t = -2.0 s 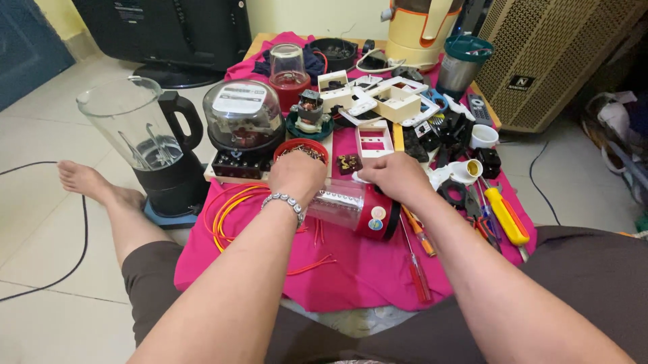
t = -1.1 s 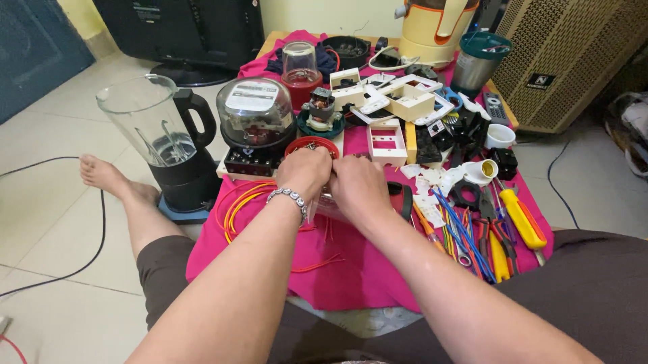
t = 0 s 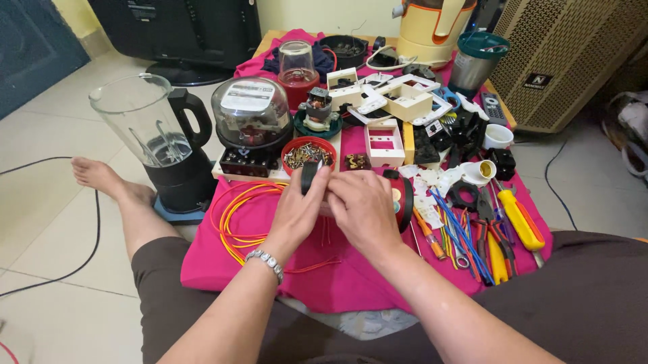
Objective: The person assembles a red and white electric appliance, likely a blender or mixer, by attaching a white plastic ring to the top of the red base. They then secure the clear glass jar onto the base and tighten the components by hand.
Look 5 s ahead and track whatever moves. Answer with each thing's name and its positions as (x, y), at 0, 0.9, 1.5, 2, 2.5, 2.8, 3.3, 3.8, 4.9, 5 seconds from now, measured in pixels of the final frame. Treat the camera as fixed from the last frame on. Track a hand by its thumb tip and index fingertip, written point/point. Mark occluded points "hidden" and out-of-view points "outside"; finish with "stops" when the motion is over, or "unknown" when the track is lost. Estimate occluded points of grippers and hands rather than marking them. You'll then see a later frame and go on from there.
red lantern with clear tube: (349, 194) (353, 190) (355, 188) (352, 177) (351, 191) (351, 192) (349, 191) (351, 192) (350, 182) (350, 182)
round black base cap: (407, 204) (401, 182) (398, 167) (402, 161) (401, 181) (401, 193) (401, 192) (401, 191) (394, 169) (395, 170)
white cotton wad: hidden (367, 173) (373, 196) (351, 175) (385, 169) (369, 159) (369, 184) (380, 160) (380, 138) (393, 129)
left hand: (329, 166)/(318, 171) (346, 174)/(333, 217) (331, 173)/(307, 190) (348, 203)/(299, 170) (331, 194)/(297, 175) (332, 199)/(295, 179) (331, 198)/(296, 178) (331, 196)/(296, 178) (323, 162)/(306, 194) (323, 162)/(307, 197)
right hand: (330, 193)/(325, 190) (372, 183)/(369, 170) (384, 201)/(378, 193) (353, 189)/(353, 177) (393, 173)/(393, 167) (375, 156)/(375, 159) (378, 189)/(374, 182) (386, 162)/(382, 159) (383, 140)/(385, 140) (396, 135)/(398, 131)

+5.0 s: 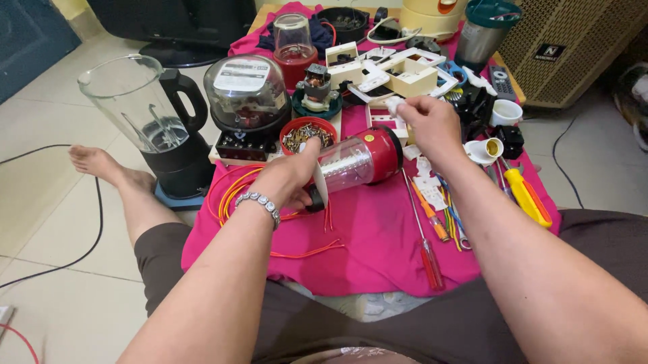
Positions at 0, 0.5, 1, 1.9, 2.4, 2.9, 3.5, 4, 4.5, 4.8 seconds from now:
red lantern with clear tube: (350, 163) (347, 165) (350, 163) (349, 171) (351, 175) (353, 189) (360, 182) (359, 191) stops
round black base cap: (397, 149) (392, 141) (396, 153) (398, 152) (404, 153) (410, 154) (422, 179) stops
white cotton wad: (395, 105) (394, 159) (372, 120) (368, 139) (365, 151) hidden hidden hidden hidden (332, 158)
left hand: (321, 142)/(306, 179) (318, 146)/(302, 176) (317, 149)/(299, 177) (327, 140)/(312, 197) (329, 152)/(311, 197) (331, 167)/(308, 190) (335, 179)/(305, 174) (334, 186)/(306, 173) (340, 193)/(309, 172) (341, 194)/(309, 172)
right hand: (398, 111)/(401, 107) (400, 167)/(397, 158) (378, 119)/(378, 117) (324, 150)/(329, 155) (375, 159)/(373, 154) (330, 160)/(324, 164) (343, 183)/(334, 177) (329, 158)/(329, 161) (333, 182)/(329, 179) (335, 156)/(332, 156)

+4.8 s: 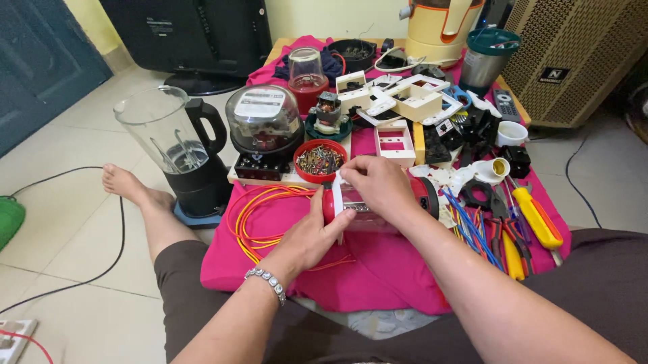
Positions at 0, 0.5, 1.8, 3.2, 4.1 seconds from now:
red lantern with clear tube: (370, 205) (368, 207) (374, 212) (383, 194) (377, 188)
round black base cap: (432, 197) (430, 196) hidden hidden (423, 177)
white cotton wad: (343, 177) (339, 185) hidden hidden (441, 170)
left hand: (352, 210)/(322, 191) (349, 207)/(321, 192) (355, 216)/(323, 190) (388, 164)/(363, 144) (340, 158)/(326, 174)
right hand: (346, 175)/(343, 176) (342, 183)/(343, 181) (352, 184)/(351, 187) (382, 184)/(371, 171) (455, 175)/(450, 169)

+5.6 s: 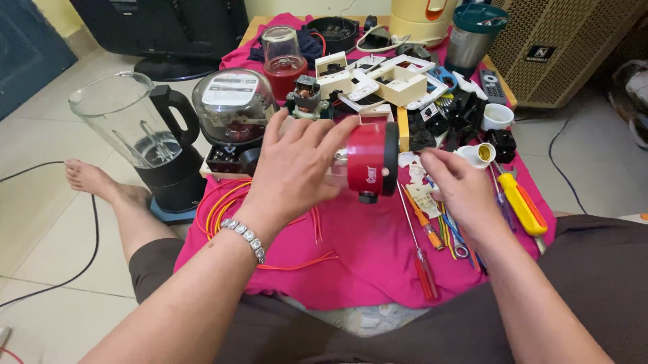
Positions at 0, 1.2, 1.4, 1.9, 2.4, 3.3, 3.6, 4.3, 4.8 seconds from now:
red lantern with clear tube: (334, 160) (330, 166) (330, 164) (333, 159) (335, 157) (309, 155) (307, 162) (296, 161) (299, 166)
round black base cap: (391, 159) (372, 210) (373, 208) (380, 205) (380, 203) (363, 185) (358, 193) (348, 192) (352, 188)
left hand: (332, 182)/(353, 114) (334, 146)/(321, 146) (334, 146)/(320, 148) (355, 148)/(297, 131) (338, 144)/(307, 122) (306, 121)/(281, 137) (302, 132)/(280, 148) (291, 133)/(271, 147) (287, 134)/(280, 155)
right hand: (421, 154)/(426, 150) (397, 159)/(360, 193) (401, 150)/(363, 185) (413, 131)/(357, 162) (397, 146)/(380, 159) (355, 148)/(367, 135) (380, 140)/(361, 151) (338, 192)/(360, 146) (318, 222)/(355, 143)

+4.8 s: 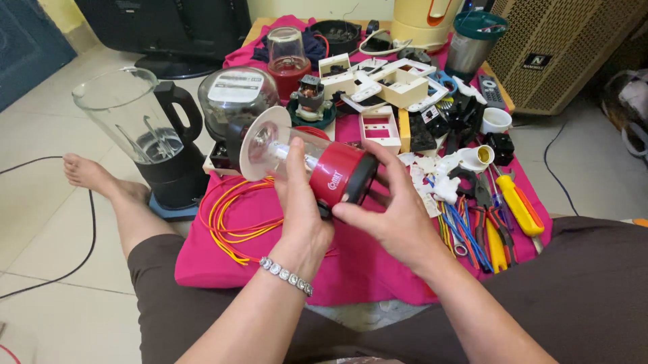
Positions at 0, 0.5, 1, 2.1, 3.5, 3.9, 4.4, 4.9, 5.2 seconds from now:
red lantern with clear tube: (309, 160) (304, 166) (308, 175) (293, 172) (330, 158) (305, 162) (310, 162) (308, 155) (304, 151)
round black base cap: (360, 183) (359, 180) (351, 187) (390, 203) (378, 212) stops
white cotton wad: (447, 188) (447, 188) (447, 188) (447, 188) (447, 188) (447, 188) (450, 177) (354, 172) (364, 153)
left hand: (299, 127)/(288, 150) (288, 141)/(290, 168) (277, 144)/(320, 157) (258, 144)/(302, 157) (278, 138)/(345, 149) (259, 149)/(317, 140) (283, 145)/(329, 153) (299, 142)/(305, 143) (297, 121)/(278, 142)
right hand: (329, 215)/(365, 139) (331, 208)/(367, 134) (333, 222)/(356, 135) (414, 175)/(393, 178) (405, 180)/(404, 172) (467, 186)/(468, 186) (462, 172)/(470, 171) (363, 167)/(367, 158) (379, 142)/(381, 143)

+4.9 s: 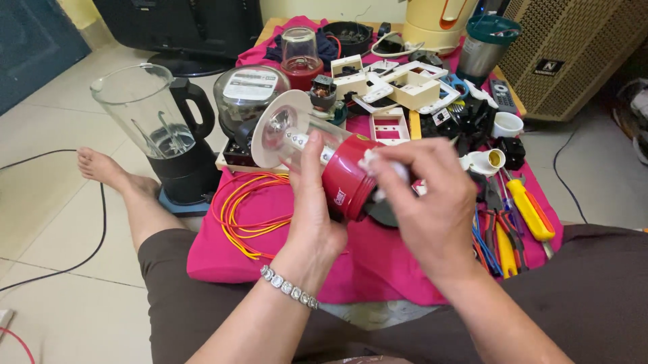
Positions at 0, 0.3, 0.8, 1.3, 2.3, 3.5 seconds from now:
white cotton wad: (377, 164) (387, 147) (378, 153) (396, 140) (396, 138) (385, 146)
left hand: (312, 140)/(316, 143) (310, 119)/(289, 141) (304, 125)/(285, 140) (284, 132)/(326, 149) (294, 139)/(338, 141) (278, 142)/(327, 136)
right hand: (375, 166)/(379, 158) (390, 142)/(391, 144) (383, 145)/(385, 146) (413, 114)/(415, 130) (388, 142)/(384, 129) (395, 145)/(394, 130)

